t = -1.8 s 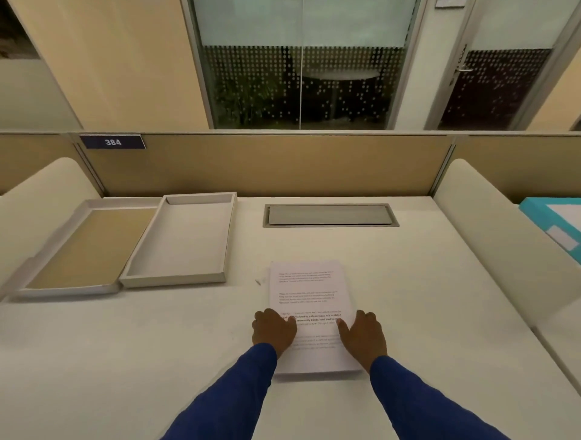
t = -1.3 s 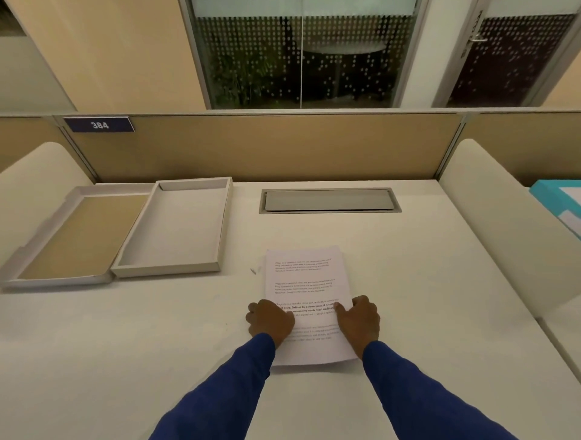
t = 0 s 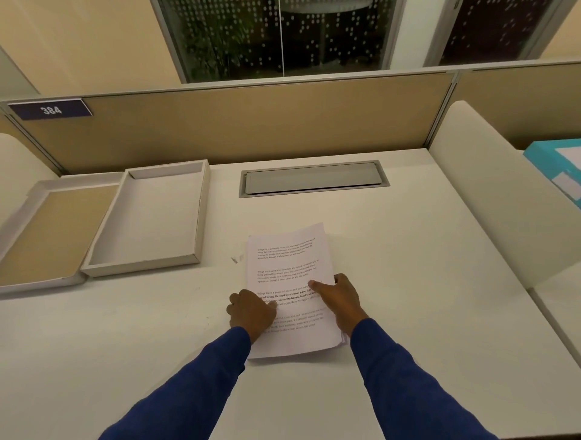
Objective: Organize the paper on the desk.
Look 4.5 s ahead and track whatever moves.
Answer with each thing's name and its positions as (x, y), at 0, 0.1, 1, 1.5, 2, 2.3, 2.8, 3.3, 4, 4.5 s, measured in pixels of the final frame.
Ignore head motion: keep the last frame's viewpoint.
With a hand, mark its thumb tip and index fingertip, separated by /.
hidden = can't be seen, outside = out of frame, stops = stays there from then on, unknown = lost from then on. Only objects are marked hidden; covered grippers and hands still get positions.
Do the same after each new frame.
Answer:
stack of printed white paper: (291, 289) (291, 289) (290, 291) (287, 298) (291, 290) (293, 267) (289, 267) (283, 265) (285, 258) (280, 260)
left hand: (274, 301)/(248, 299) (275, 301)/(249, 299) (275, 302)/(249, 300) (264, 284)/(249, 279) (257, 268)/(248, 266) (255, 269)/(244, 255) (255, 251)/(241, 233) (227, 206)/(247, 217) (268, 260)/(251, 234) (265, 267)/(249, 239)
right hand: (310, 282)/(323, 280) (310, 281)/(322, 278) (315, 278)/(315, 276) (316, 295)/(310, 272) (324, 293)/(327, 267) (330, 284)/(334, 263) (334, 242)/(342, 221) (352, 202)/(337, 196) (315, 260)/(331, 230) (305, 268)/(317, 236)

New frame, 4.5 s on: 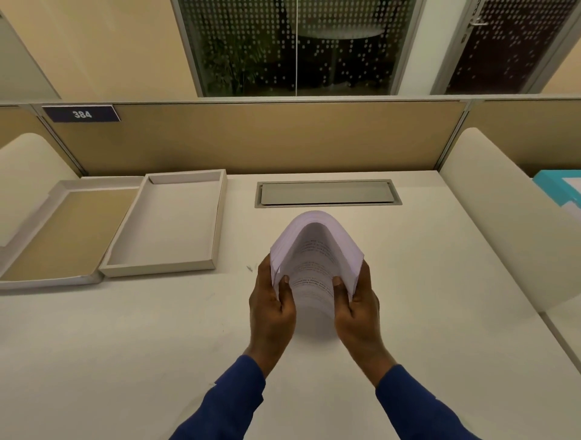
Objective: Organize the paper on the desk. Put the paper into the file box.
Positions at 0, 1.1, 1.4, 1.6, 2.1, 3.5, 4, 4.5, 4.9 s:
stack of printed white paper: (315, 268) (315, 262) (314, 267) (313, 267) (315, 273) (180, 208) (189, 220) (188, 221) (187, 225)
left hand: (293, 274)/(282, 246) (283, 256)/(287, 233) (284, 257)/(288, 235) (285, 259)/(287, 239) (288, 270)/(286, 252) (145, 201)/(140, 196) (157, 215)/(156, 214) (155, 213)/(148, 214) (124, 228)/(122, 228)
right hand: (331, 278)/(347, 247) (344, 257)/(341, 234) (343, 258)/(341, 237) (343, 258)/(340, 236) (345, 272)/(346, 255) (180, 192)/(187, 188) (187, 206)/(196, 205) (189, 196)/(199, 203) (210, 218)/(222, 214)

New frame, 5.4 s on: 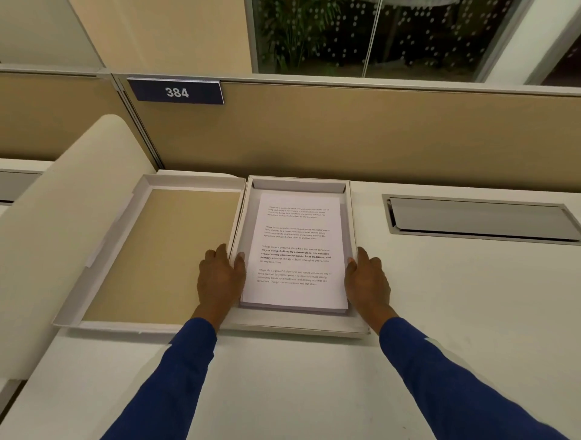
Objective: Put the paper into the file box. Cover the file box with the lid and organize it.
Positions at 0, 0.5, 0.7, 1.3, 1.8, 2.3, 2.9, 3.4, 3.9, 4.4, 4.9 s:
green and white file box lid: (160, 253) (164, 253) (158, 251) (205, 207) (284, 246) (293, 245) (302, 233) (294, 241) (293, 245) (297, 252) (298, 253)
left hand: (238, 253)/(223, 246) (149, 320)/(122, 341) (143, 316)/(101, 307) (205, 316)/(150, 291) (282, 344)/(266, 295) (250, 299)/(221, 291) (256, 258)/(225, 241) (239, 281)/(222, 266) (237, 292)/(224, 269) (240, 303)/(226, 276) (216, 310)/(221, 286)
right hand: (349, 259)/(360, 250) (348, 259)/(359, 251) (349, 259)/(359, 251) (350, 264)/(359, 256) (375, 247)/(367, 256) (345, 270)/(364, 250) (360, 256)/(377, 238) (339, 271)/(360, 245) (339, 284)/(361, 253) (348, 303)/(368, 304) (344, 307)/(371, 278)

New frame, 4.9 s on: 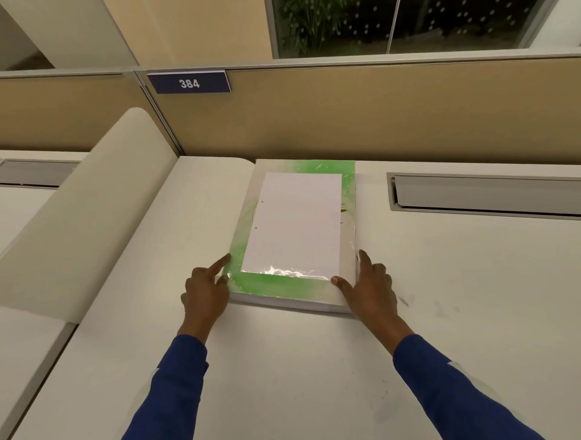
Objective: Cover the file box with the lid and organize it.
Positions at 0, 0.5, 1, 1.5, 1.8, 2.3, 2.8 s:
green and white file box lid: (295, 228) (296, 228) (291, 214) stops
left hand: (221, 275)/(227, 256) (262, 219)/(242, 200) (261, 207)/(242, 189) (328, 247)/(301, 224) (429, 330)/(382, 281) (482, 433)/(433, 380) (551, 362)/(483, 282)
right hand: (334, 276)/(363, 251) (323, 230)/(352, 206) (317, 216)/(345, 194) (357, 260)/(378, 229) (442, 322)/(462, 280) outside/(537, 379) outside

